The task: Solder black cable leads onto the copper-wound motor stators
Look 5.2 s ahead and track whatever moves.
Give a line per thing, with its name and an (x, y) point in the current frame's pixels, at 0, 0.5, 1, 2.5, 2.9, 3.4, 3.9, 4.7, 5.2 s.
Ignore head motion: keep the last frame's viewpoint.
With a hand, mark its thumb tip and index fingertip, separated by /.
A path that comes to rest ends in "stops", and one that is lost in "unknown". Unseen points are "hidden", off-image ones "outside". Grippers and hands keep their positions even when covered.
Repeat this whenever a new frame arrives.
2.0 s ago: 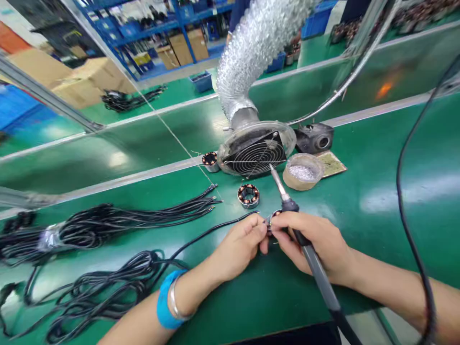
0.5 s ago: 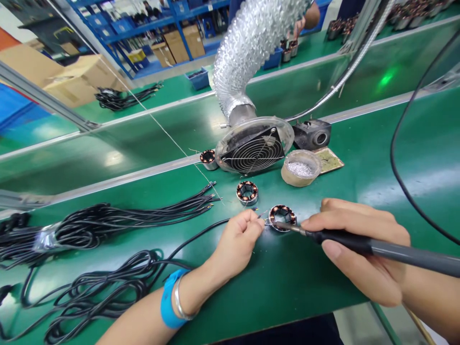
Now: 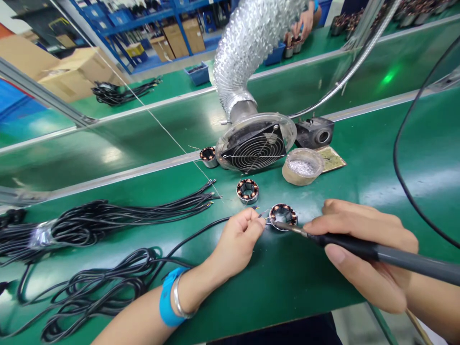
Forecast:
soldering iron: (374, 252) (368, 289) (380, 280) (310, 237) (308, 231) (305, 226) (296, 234) (295, 231) (290, 229)
copper-wound stator: (282, 218) (282, 218) (282, 218) (278, 214) (277, 219) (276, 219) (274, 231) (291, 275) (291, 275)
copper-wound stator: (247, 192) (247, 192) (247, 192) (247, 192) (247, 192) (247, 192) (247, 192) (266, 218) (265, 220)
black power cable with plug: (108, 286) (109, 285) (109, 284) (109, 281) (114, 274) (110, 277) (107, 281) (97, 289) (97, 289)
thin solder wire: (183, 150) (183, 150) (183, 150) (183, 150) (183, 150) (183, 150) (183, 150) (191, 140) (192, 142)
left hand: (265, 217)/(253, 230) (267, 219)/(254, 231) (267, 219)/(255, 232) (276, 219)/(264, 231) (267, 219)/(262, 228) (265, 218)/(264, 225) (267, 231)/(281, 237) (257, 207)/(263, 204) (247, 206)/(246, 213)
right hand: (329, 243)/(308, 236) (324, 263)/(299, 254) (332, 256)/(308, 246) (284, 223)/(277, 221) (282, 224)/(278, 217) (279, 221)/(274, 210) (280, 218)/(272, 215) (271, 231)/(268, 212) (270, 231)/(267, 210)

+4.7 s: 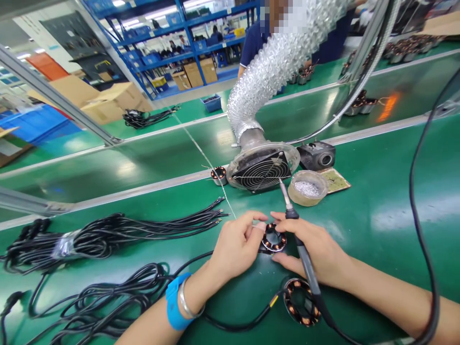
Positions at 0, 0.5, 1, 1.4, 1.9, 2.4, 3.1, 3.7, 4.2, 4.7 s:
soldering iron: (303, 253) (298, 250) (300, 247) (301, 248) (302, 251) (303, 241) (312, 265) (297, 250) stops
copper-wound stator: (274, 238) (273, 240) (277, 239) (279, 239) (280, 240) (283, 234) (278, 239) stops
black power cable with plug: (119, 299) (119, 299) (119, 299) (118, 302) (117, 306) (106, 312) (76, 338) (88, 317) (101, 312) (100, 306)
thin solder wire: (210, 165) (209, 166) (205, 170) (193, 170) stops
left hand: (265, 226)/(270, 224) (255, 225)/(254, 231) (267, 224)/(258, 235) (268, 254)/(253, 264) (274, 261)/(261, 271) (247, 255)/(249, 250) (273, 255)/(272, 274) (255, 223)/(255, 236) (263, 238)/(259, 250) (264, 233)/(256, 247)
right hand: (279, 251)/(276, 231) (278, 252)/(274, 230) (282, 249)/(277, 229) (285, 248)/(279, 230) (284, 249)/(278, 231) (289, 243)/(280, 224) (284, 256)/(284, 251) (267, 242)/(270, 227) (270, 233)/(262, 234) (276, 235)/(261, 233)

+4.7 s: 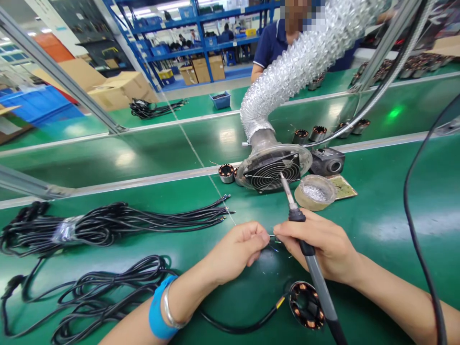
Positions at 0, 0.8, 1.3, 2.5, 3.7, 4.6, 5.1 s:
soldering iron: (309, 254) (363, 250) (353, 244) (349, 275) (311, 254) (336, 257) (372, 249)
copper-wound stator: (289, 236) (289, 234) (289, 234) (289, 234) (278, 239) (294, 233) (296, 233)
black power cable with plug: (114, 292) (124, 284) (128, 280) (132, 279) (135, 283) (142, 283) (142, 284)
left hand: (275, 233)/(264, 246) (264, 224)/(264, 235) (265, 223)/(265, 235) (264, 225)/(265, 235) (275, 229)/(265, 244) (271, 229)/(265, 244) (268, 230)/(266, 244)
right hand: (286, 235)/(273, 232) (320, 235)/(305, 224) (313, 235)/(307, 229) (312, 252)/(300, 242) (283, 238)/(274, 235) (305, 236)/(293, 225) (332, 240)/(319, 236)

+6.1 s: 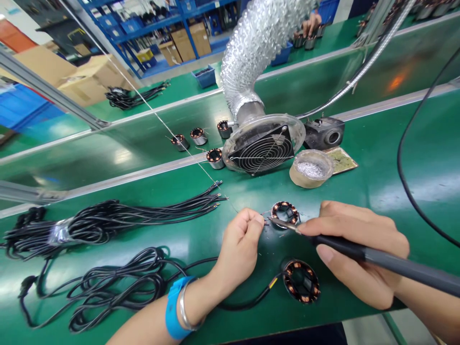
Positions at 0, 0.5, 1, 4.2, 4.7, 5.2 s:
soldering iron: (364, 253) (378, 260) (377, 253) hidden hidden hidden
copper-wound stator: (225, 128) (225, 128) (225, 128) (143, 148) (145, 157) (163, 182)
copper-wound stator: hidden hidden (228, 127) (228, 127) (141, 140) (172, 192)
left hand: (262, 214)/(260, 228) (262, 213)/(259, 228) (262, 214)/(259, 229) (155, 150)/(149, 145) (160, 157)/(156, 152) (183, 181)/(189, 173)
right hand: (323, 241)/(301, 235) (332, 244)/(308, 235) (330, 236)/(309, 224) unknown

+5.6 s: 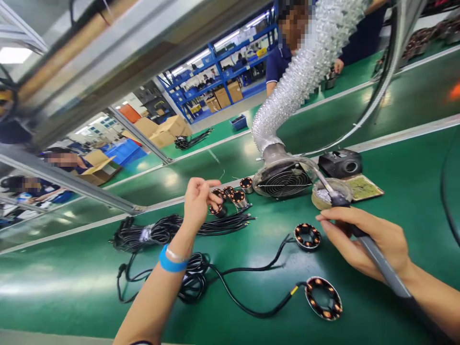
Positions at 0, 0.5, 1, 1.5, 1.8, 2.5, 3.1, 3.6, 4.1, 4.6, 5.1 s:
soldering iron: (363, 240) (333, 257) (327, 255) (333, 256) (331, 260) (328, 239) (363, 262) (392, 270) (385, 277) (396, 294) (393, 267)
copper-wound stator: (307, 237) (299, 244) (304, 235) (303, 234) (303, 234) (302, 231) (305, 234) stops
black power cable with plug: (188, 276) (177, 278) (180, 275) (180, 273) stops
thin solder wire: (218, 163) (229, 176) stops
left hand: (217, 188)/(225, 192) (289, 240)/(288, 249) (290, 242)/(291, 248) (297, 239)/(292, 257) (298, 239)/(296, 255) (296, 235)/(287, 249) (297, 239)/(291, 252) (299, 241)/(295, 254) stops
right hand: (325, 221)/(321, 216) (306, 242)/(298, 238) (306, 242)/(293, 242) (305, 245)/(297, 243) (305, 246)/(296, 244) (304, 236)/(299, 226) (332, 246)/(315, 227) (353, 261)/(339, 253) (351, 267)/(331, 259) (357, 280)/(334, 268) (353, 243)/(341, 230)

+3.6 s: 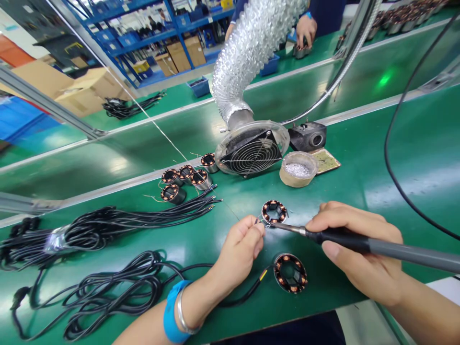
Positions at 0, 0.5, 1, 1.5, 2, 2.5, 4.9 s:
soldering iron: (367, 245) (363, 256) (374, 275) (366, 242) (311, 228) (292, 231) (198, 209)
copper-wound stator: (290, 273) (290, 273) (290, 273) (290, 273) (290, 273) (290, 273) (189, 236)
copper-wound stator: (274, 214) (274, 214) (274, 214) (274, 214) (273, 213) (271, 216) (190, 198)
black power cable with plug: (115, 287) (115, 287) (115, 287) (114, 285) (114, 287) (116, 287) outside
left hand: (268, 222)/(263, 236) (268, 223)/(262, 237) (267, 224)/(263, 237) (268, 224)/(263, 237) (266, 219)/(264, 235) (267, 223)/(259, 232) outside
right hand: (325, 239)/(312, 234) (324, 247)/(305, 243) (330, 260)/(309, 255) (325, 219)/(315, 207) (286, 218)/(279, 213) (275, 225)/(265, 221) (170, 198)/(173, 190)

